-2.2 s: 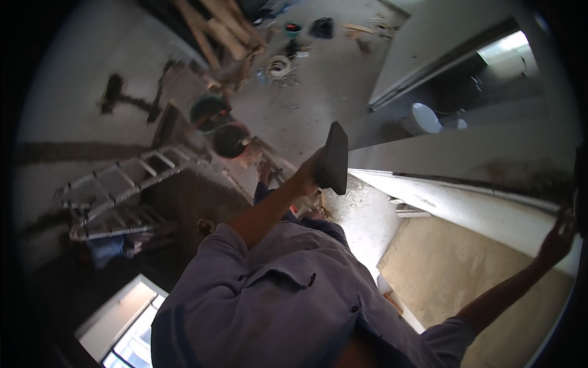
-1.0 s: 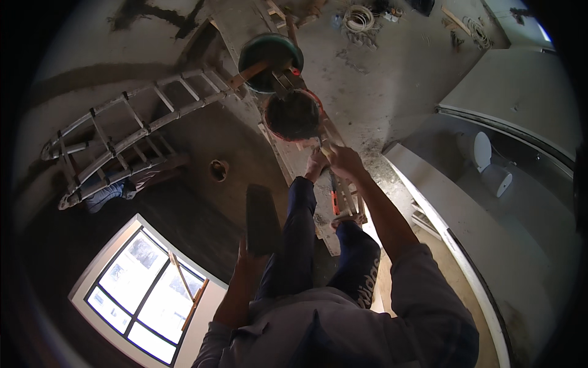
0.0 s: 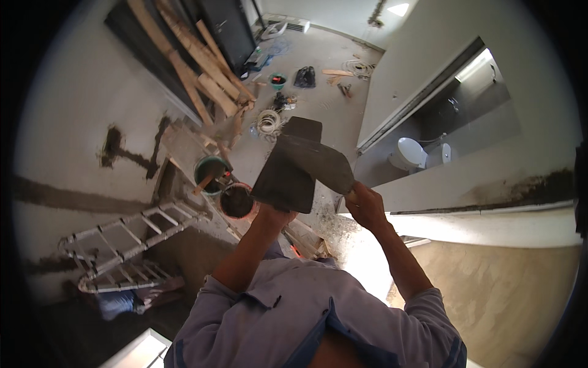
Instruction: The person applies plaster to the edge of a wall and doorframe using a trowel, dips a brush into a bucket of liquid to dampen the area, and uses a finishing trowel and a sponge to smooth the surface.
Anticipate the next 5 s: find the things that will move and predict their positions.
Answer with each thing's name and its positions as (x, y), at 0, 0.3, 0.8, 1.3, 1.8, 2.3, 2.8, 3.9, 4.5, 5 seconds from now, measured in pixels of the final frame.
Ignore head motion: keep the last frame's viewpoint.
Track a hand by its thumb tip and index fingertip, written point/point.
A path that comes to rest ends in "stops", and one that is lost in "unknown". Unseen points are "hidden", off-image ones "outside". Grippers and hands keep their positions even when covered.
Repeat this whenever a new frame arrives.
black rectangular plastering float: (288, 167) (298, 128) (374, 162) (402, 166) (410, 183) (384, 206) (343, 188) (336, 169) (334, 164) (328, 161)
pointed steel trowel with wooden handle: (323, 164) (399, 178) (404, 197) (454, 234) (446, 244) (531, 225) (574, 194) hidden (560, 187) hidden
left hand: (268, 170)/(286, 164) (283, 134)/(302, 132) (379, 178)/(386, 161) (393, 173)/(403, 169) (401, 180)/(409, 178) (376, 201)/(384, 199) (331, 189)/(339, 187) (326, 179)/(335, 169) (323, 178)/(331, 166) (310, 165)/(324, 163)
right hand: (349, 200)/(349, 184) (400, 225)/(405, 208) (430, 244)/(405, 244) (427, 279)/(445, 268) (434, 283)/(449, 276) (499, 262)/(517, 257) (560, 227)/(555, 235) unknown

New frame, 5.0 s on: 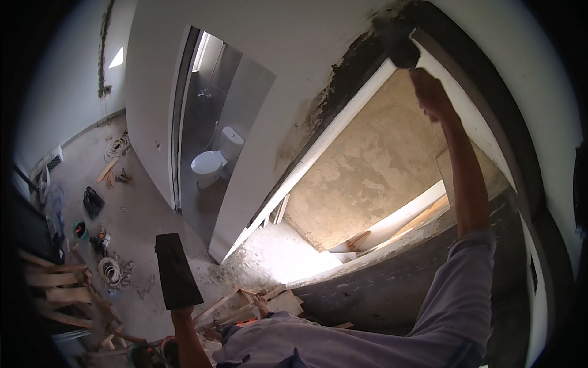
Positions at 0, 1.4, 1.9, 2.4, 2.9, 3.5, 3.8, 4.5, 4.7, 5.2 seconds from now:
black rectangular plastering float: (176, 271) (193, 254) (243, 215) (256, 216) (255, 239) (210, 269) (199, 272) (197, 266) stops
pointed steel trowel with wooden handle: (400, 48) (320, 137) (311, 212) (315, 226) (327, 173) (351, 105) (352, 102) (344, 106) (363, 91) (357, 85)
left hand: (173, 290)/(176, 276) (206, 270)/(200, 254) (241, 228)/(245, 216) (248, 223)/(251, 212) (245, 244)/(248, 234) (208, 283)/(208, 273) (203, 284)/(200, 272) (205, 278)/(198, 264) stops
right hand: (409, 74)/(410, 82) (344, 156)/(345, 162) (340, 241)/(339, 225) (342, 245)/(340, 231) (343, 209)/(348, 191) (357, 134)/(358, 136) (365, 130)/(369, 128) (363, 129)/(367, 128) (377, 118)/(381, 118) (371, 108)/(379, 107)

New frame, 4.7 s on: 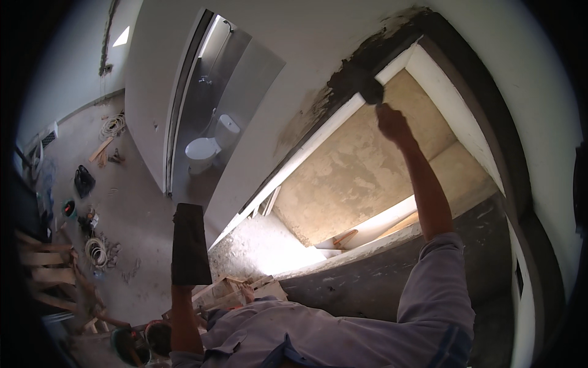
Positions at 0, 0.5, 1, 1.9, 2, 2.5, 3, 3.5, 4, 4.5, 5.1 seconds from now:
black rectangular plastering float: (189, 245) (188, 241) (184, 249) (197, 243) (187, 248) (195, 244) (223, 208) (281, 153) (301, 150) (308, 159) (297, 153)
pointed steel trowel with wooden handle: (366, 86) (361, 79) (410, 37) (428, 37) (420, 30) (361, 85) (335, 124) (363, 164) (369, 170) (368, 180) (362, 180)
left hand: (195, 258)/(188, 242) (195, 256)/(186, 240) (192, 261)/(183, 246) (205, 256)/(197, 242) (199, 259)/(190, 244) (206, 255)/(198, 240) (230, 225)/(225, 209) (270, 168)/(281, 157) (293, 163)/(304, 156) (305, 163)/(318, 161) (292, 161)/(304, 156)
right hand: (377, 111)/(380, 112) (373, 101)/(379, 102) (416, 62)/(418, 66) (436, 54)/(440, 58) (430, 50)/(431, 58) (381, 101)/(380, 111) (370, 161)/(366, 162) (387, 199)/(392, 182) (384, 206)/(392, 188) (385, 205)/(391, 195) (394, 209)/(385, 206)

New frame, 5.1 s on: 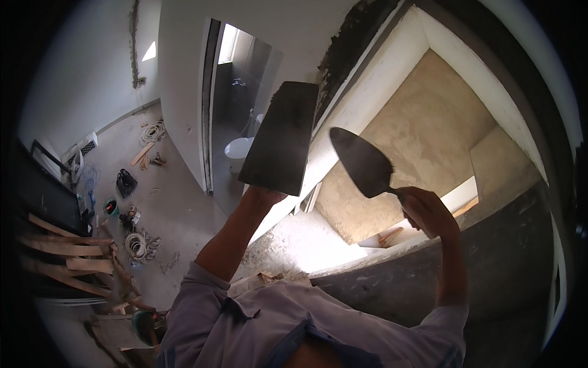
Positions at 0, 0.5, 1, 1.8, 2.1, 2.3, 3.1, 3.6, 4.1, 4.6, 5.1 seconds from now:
black rectangular plastering float: (283, 139) (308, 130) (313, 144) (300, 191) (285, 209) (280, 210) (270, 210) (266, 211) (262, 212) (250, 211) (241, 214)
pointed steel trowel with wooden handle: (366, 166) (393, 158) (390, 165) (457, 17) outside outside outside outside outside outside outside
left hand: (278, 147)/(293, 141) (300, 148)/(311, 134) (290, 143)/(303, 136) (283, 184)/(297, 179) (270, 207)/(282, 202) (266, 213)/(277, 208) (257, 215)/(267, 211) (254, 217)/(263, 212) (250, 219)/(258, 214) (244, 222)/(251, 216) (238, 223)/(245, 217)
right hand: (405, 200)/(397, 197) (419, 208)/(426, 183) (421, 198)/(426, 183) (483, 72)/(489, 58) (468, 16)/(472, 19) (469, 11)/(473, 15) (466, 7)/(473, 17) (465, 8)/(472, 18) (468, 12)/(476, 22) (459, 9)/(468, 20) (458, 12)/(469, 18)

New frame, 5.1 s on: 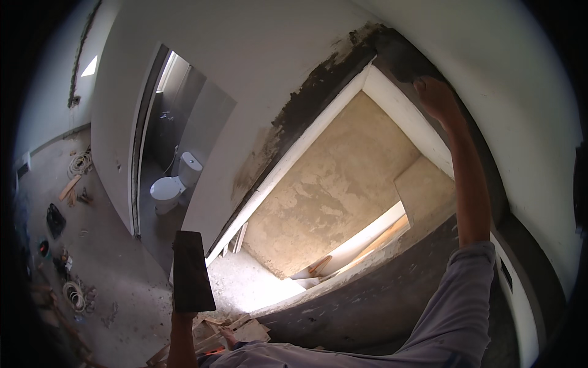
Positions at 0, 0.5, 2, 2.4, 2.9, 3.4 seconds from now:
black rectangular plastering float: (191, 272) (191, 276) (172, 282) (158, 284) (153, 367) (141, 323)
pointed steel trowel with wooden handle: (400, 61) (398, 59) (376, 64) (313, 108) (164, 312) (189, 262)
left hand: (191, 283)/(196, 275) (189, 283)/(194, 275) (170, 288)/(175, 279) (158, 297)/(160, 287) outside/(162, 367) (148, 333)/(143, 318)
right hand: (418, 82)/(424, 85) (415, 80)/(418, 84) (393, 84)/(393, 97) (340, 122)/(343, 133) (201, 296)/(198, 300) (234, 267)/(220, 258)

